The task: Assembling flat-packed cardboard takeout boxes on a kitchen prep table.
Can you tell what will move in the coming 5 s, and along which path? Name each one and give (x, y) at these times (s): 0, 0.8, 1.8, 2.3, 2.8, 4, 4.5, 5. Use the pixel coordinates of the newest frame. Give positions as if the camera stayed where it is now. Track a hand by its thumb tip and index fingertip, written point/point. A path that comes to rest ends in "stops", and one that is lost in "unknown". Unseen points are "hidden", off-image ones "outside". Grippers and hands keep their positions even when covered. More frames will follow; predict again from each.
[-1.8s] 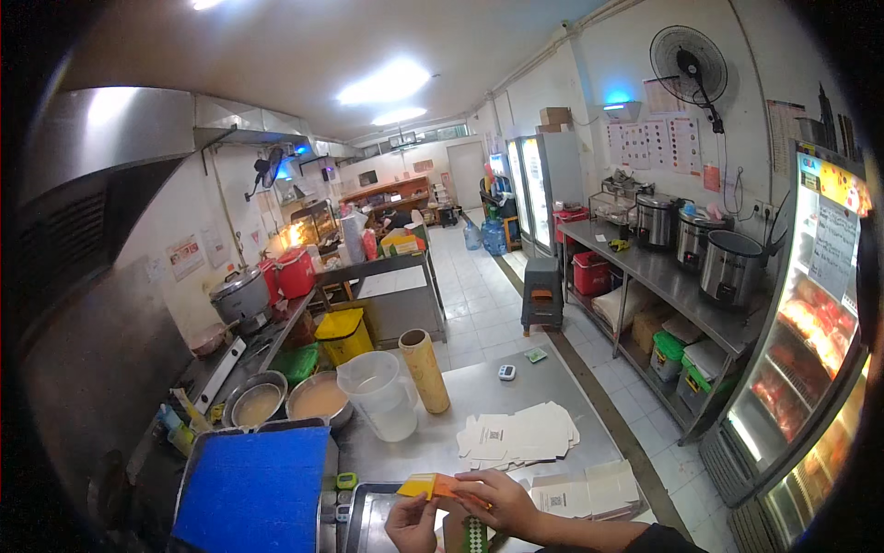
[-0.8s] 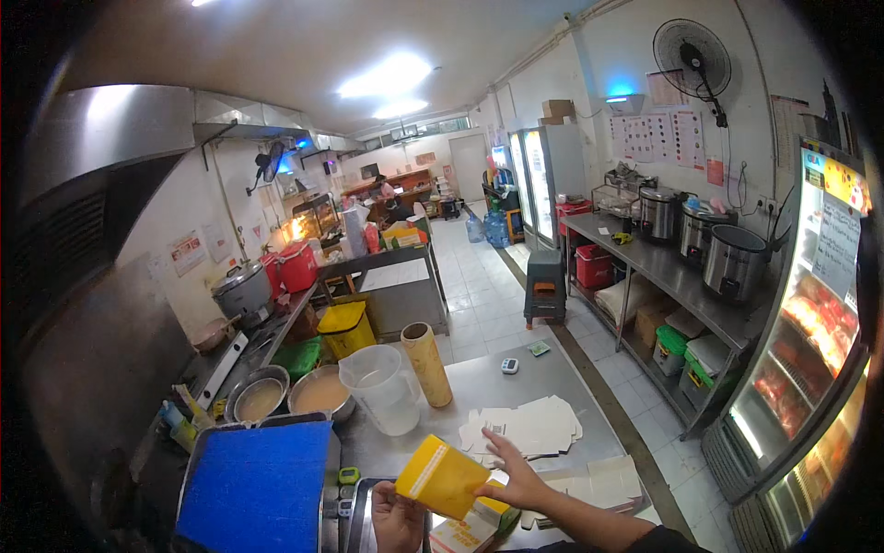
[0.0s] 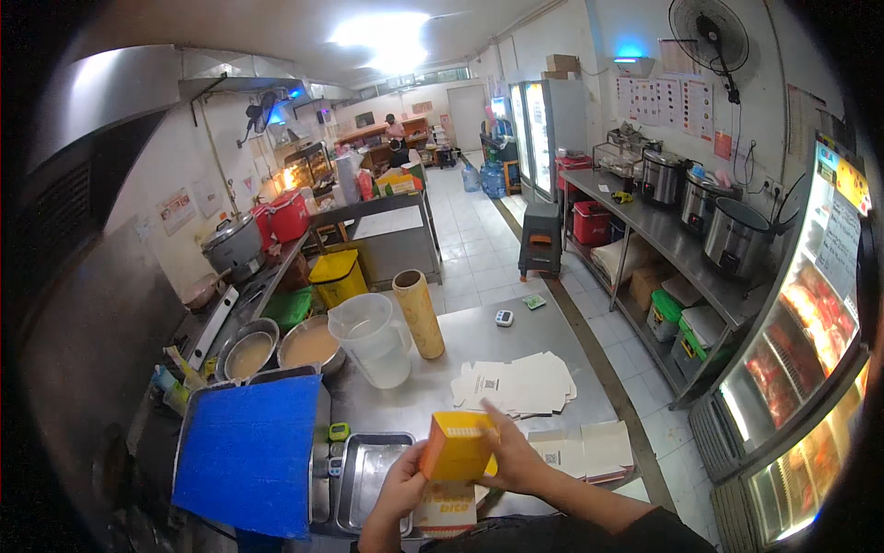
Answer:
yellow, orange and green cardboard takeout box: (457, 451) (472, 477) (443, 442) stops
yellow, orange and green cardboard takeout box: (577, 452) (577, 452) (577, 452) (577, 452) (577, 452) (568, 414) (515, 388) (529, 385)
left hand: (434, 465)/(431, 439) (446, 487)/(439, 470) (462, 497)/(437, 471) (464, 491)/(432, 468) (475, 505)/(455, 474) (471, 474)/(464, 458) (523, 472)/(528, 461) (513, 461)/(508, 447)
right hand: (472, 478)/(474, 426) (485, 474)/(491, 441) (574, 451)/(603, 423) (595, 468)/(627, 449) (593, 460)/(622, 431) (605, 404)/(606, 398) (553, 434)/(531, 436) (530, 445)/(522, 443)

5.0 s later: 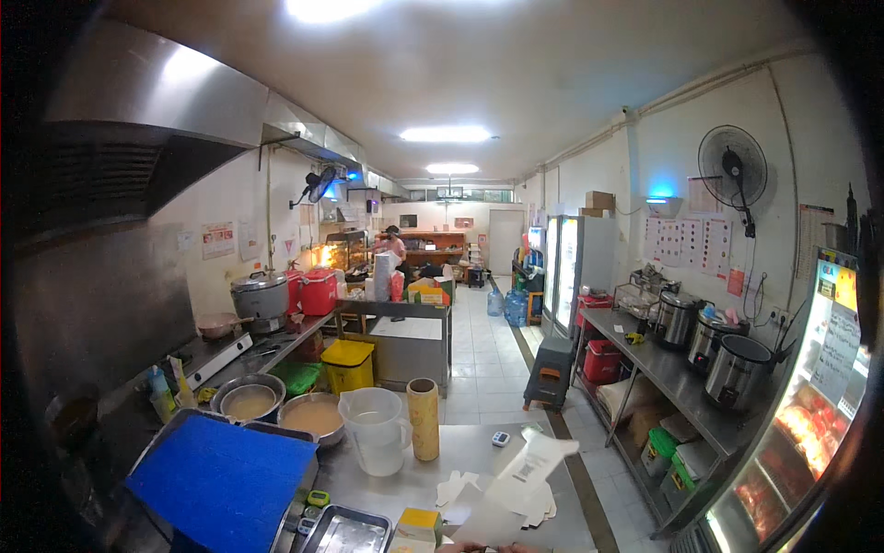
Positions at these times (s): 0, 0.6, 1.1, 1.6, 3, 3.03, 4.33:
yellow, orange and green cardboard takeout box: (508, 495) (427, 547) (420, 539) (425, 546) outside outside outside
left hand: outside/(478, 546) outside/(459, 552) outside (430, 541)/(434, 536) outside/(446, 550) outside/(446, 551) (439, 544)/(435, 538)
right hand: (499, 549)/(491, 547) outside outside outside outside/(466, 550) stops

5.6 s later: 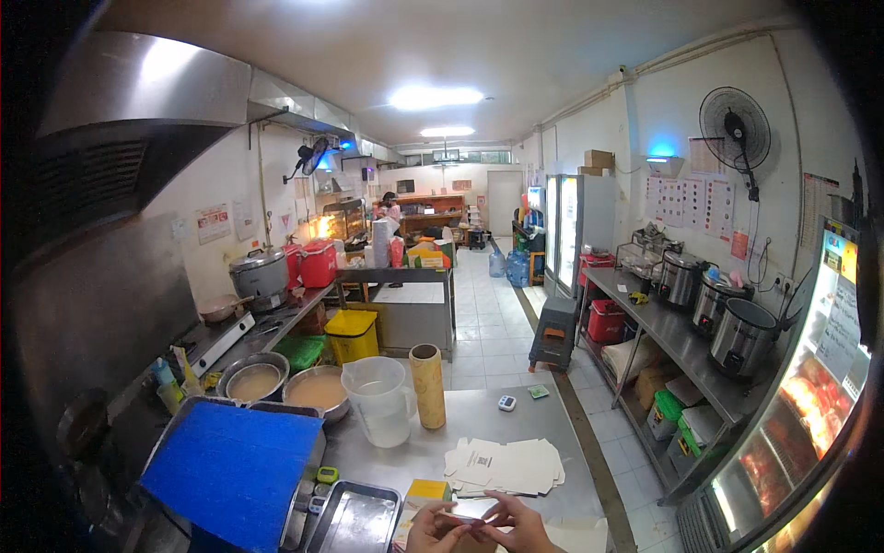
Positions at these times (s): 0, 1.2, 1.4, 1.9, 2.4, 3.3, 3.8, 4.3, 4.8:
yellow, orange and green cardboard takeout box: (467, 525) (414, 485) (405, 503) (408, 509) (411, 509) (424, 497) (457, 495) (451, 526) (459, 524)
left hand: (459, 528)/(452, 507) (461, 528)/(460, 519) (460, 528)/(460, 520) (458, 533)/(458, 522) (450, 527)/(451, 520) (460, 526)/(445, 508) (469, 535)/(472, 521) (476, 543)/(474, 535) (458, 533)/(469, 523)
right hand: (481, 525)/(483, 513) (471, 528)/(477, 523) (472, 528)/(480, 522) (473, 532)/(474, 527) (474, 539)/(464, 521) outside/(465, 545) (494, 515)/(493, 508) (479, 537)/(481, 533) (484, 539)/(482, 524)

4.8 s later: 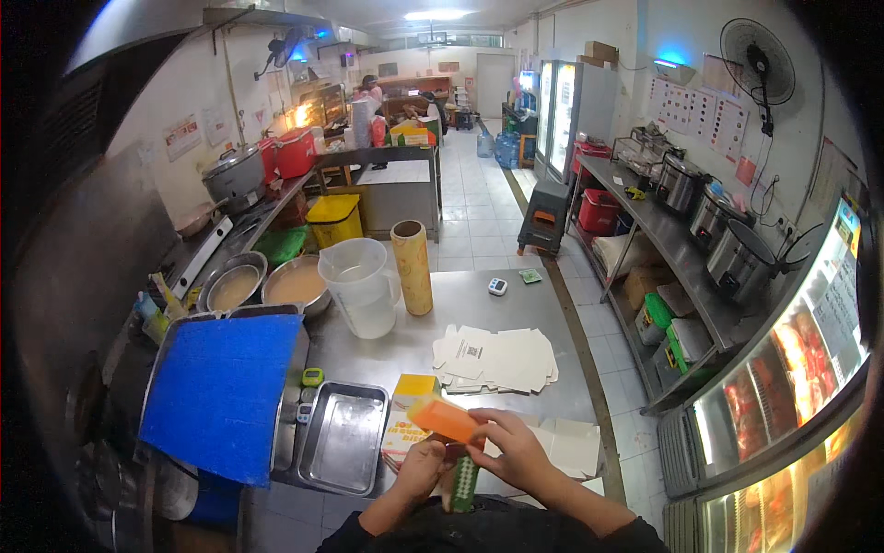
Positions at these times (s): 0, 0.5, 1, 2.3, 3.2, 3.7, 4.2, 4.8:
yellow, orange and green cardboard takeout box: (447, 431) (436, 424) (438, 427) (434, 397) (471, 435) (415, 403) (415, 424) (408, 413)
left hand: (447, 443)/(458, 429) (441, 433)/(431, 423) (446, 435)/(434, 425) (436, 428)/(427, 410) (445, 436)/(455, 425) (403, 425)/(414, 423) (427, 460)/(421, 444) (429, 459)/(417, 447)
right hand: (474, 450)/(472, 433) (469, 436)/(464, 419) (464, 443)/(468, 429) (465, 434)/(454, 419) (467, 460)/(504, 402) (425, 400)/(426, 348) (419, 419)/(401, 394) (475, 514)/(412, 524)

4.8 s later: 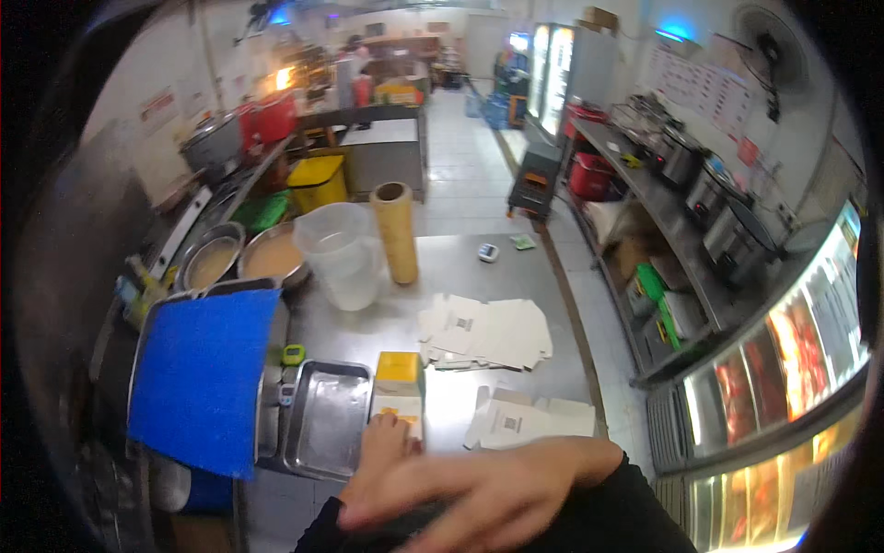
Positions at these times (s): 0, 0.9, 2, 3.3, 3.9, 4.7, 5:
yellow, orange and green cardboard takeout box: (532, 422) (524, 428) (529, 427) (532, 355) (472, 341) (429, 389) (442, 389)
left hand: (421, 442)/(408, 429) (480, 448)/(459, 414) (481, 430)/(476, 408) (526, 429)/(528, 406) (498, 415)/(497, 413) (485, 420)/(483, 413) (476, 418)/(482, 404)
right hand: (480, 548)/outside (576, 438)/(602, 425) (547, 444)/(587, 425) (562, 392)/(557, 388) (525, 423)/(527, 411) (499, 431)/(499, 427) (496, 442)/(508, 432)

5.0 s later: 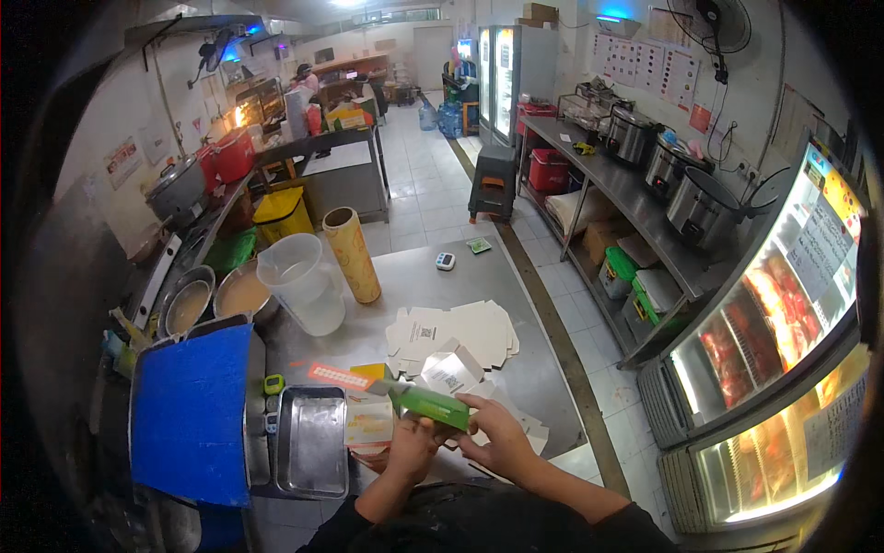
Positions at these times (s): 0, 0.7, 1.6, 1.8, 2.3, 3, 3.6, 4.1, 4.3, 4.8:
yellow, orange and green cardboard takeout box: (401, 397) (386, 439) (381, 445) (389, 421) (436, 420) (429, 417) (427, 422) (430, 423) (434, 411) (434, 348)
left hand: (434, 420)/(442, 406) (405, 427)/(392, 416) (424, 437)/(421, 423) (421, 429)/(425, 413) (457, 441)/(452, 419) (414, 402)/(408, 389) (422, 416)/(410, 404) (427, 417)/(412, 402) (431, 419)/(420, 398) (440, 426)/(446, 416)
right hand: (459, 440)/(468, 429) (463, 421)/(459, 408) (450, 440)/(446, 426) (450, 438)/(436, 421) (459, 430)/(451, 413) (444, 423)/(435, 403) (441, 429)/(438, 417) (436, 432)/(434, 417) (448, 423)/(448, 414) (454, 407)/(457, 388)

